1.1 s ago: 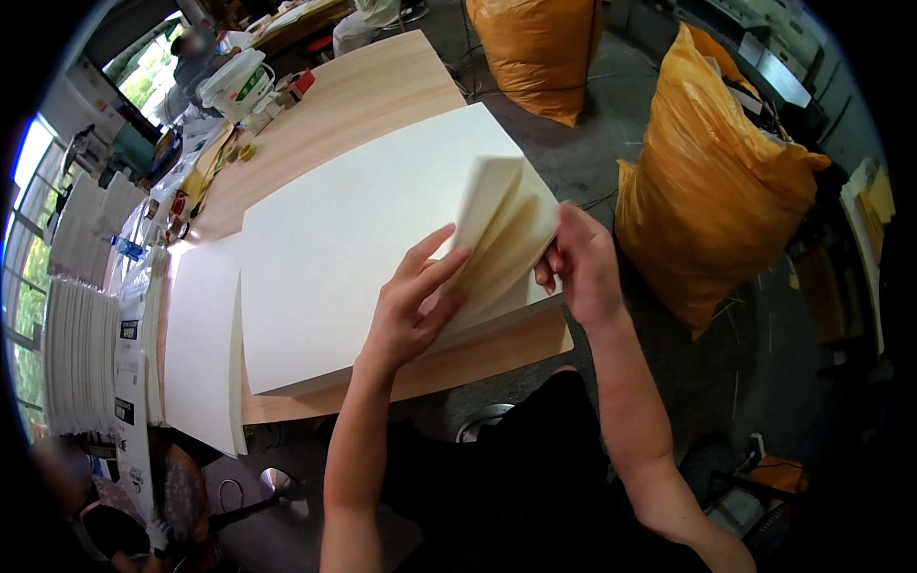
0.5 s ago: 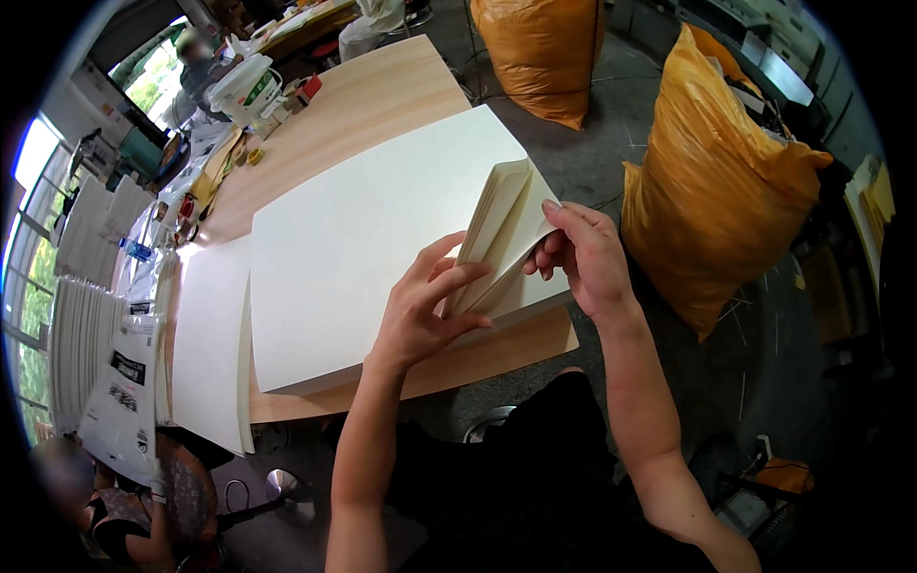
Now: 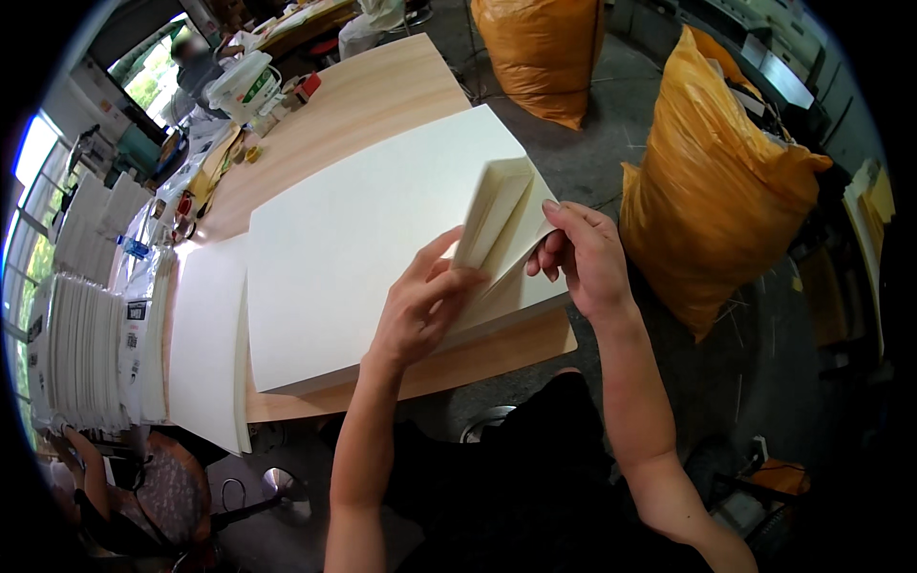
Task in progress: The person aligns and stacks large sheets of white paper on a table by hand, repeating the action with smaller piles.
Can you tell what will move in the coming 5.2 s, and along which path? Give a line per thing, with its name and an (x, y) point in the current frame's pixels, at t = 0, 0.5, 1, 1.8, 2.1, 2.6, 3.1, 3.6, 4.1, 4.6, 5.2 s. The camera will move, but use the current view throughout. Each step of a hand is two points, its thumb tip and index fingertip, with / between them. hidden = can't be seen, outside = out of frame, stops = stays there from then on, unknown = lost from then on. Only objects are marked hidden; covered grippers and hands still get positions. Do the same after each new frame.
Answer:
stack of large white paper sheets: (384, 241) (389, 240) (398, 232) (384, 234) (388, 234) (388, 235) (391, 234) (388, 234) (394, 233) (407, 226) (393, 230)
left hand: (476, 304)/(481, 266) (481, 321)/(491, 275) (482, 297)/(492, 254) (497, 314)/(489, 267) (483, 305)/(486, 264) (488, 305)/(491, 268) (487, 306)/(490, 268) (485, 301)/(490, 266) (484, 313)/(492, 265) (487, 296)/(492, 246) (475, 273)/(501, 261)
right hand: (547, 203)/(548, 241) (516, 318)/(510, 291) (552, 290)/(556, 284) (552, 209)/(559, 247) (556, 211)/(564, 250) (552, 206)/(561, 245) (549, 208)/(559, 247) (546, 212)/(558, 250) (536, 294)/(543, 281) (529, 309)/(523, 289) (553, 229)/(564, 263)

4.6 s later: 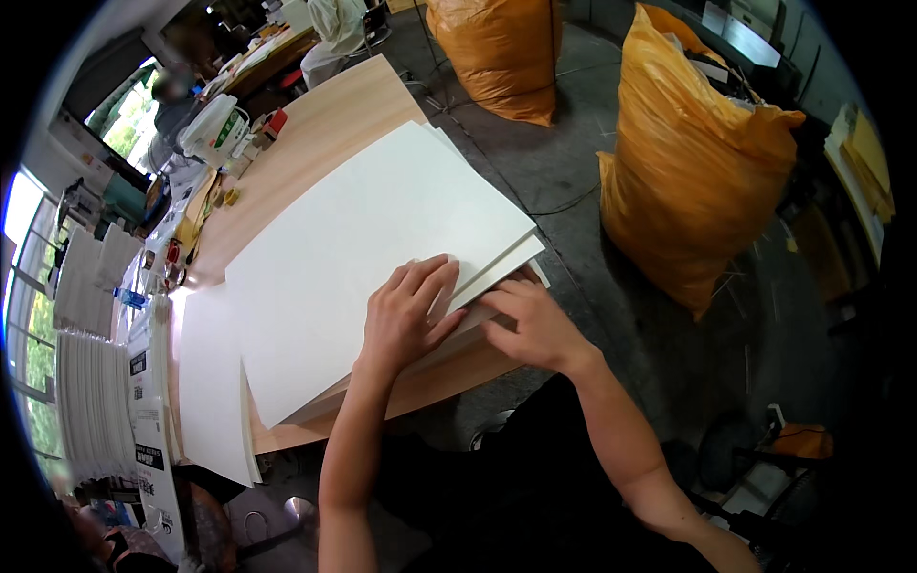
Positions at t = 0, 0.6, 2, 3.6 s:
left hand: (457, 311)/(453, 262) (440, 291)/(461, 276) (465, 324)/(465, 283) (464, 323)/(467, 283)
right hand: (497, 319)/(489, 300) (505, 239)/(523, 270) (510, 233)/(523, 268) (553, 258)/(557, 281)

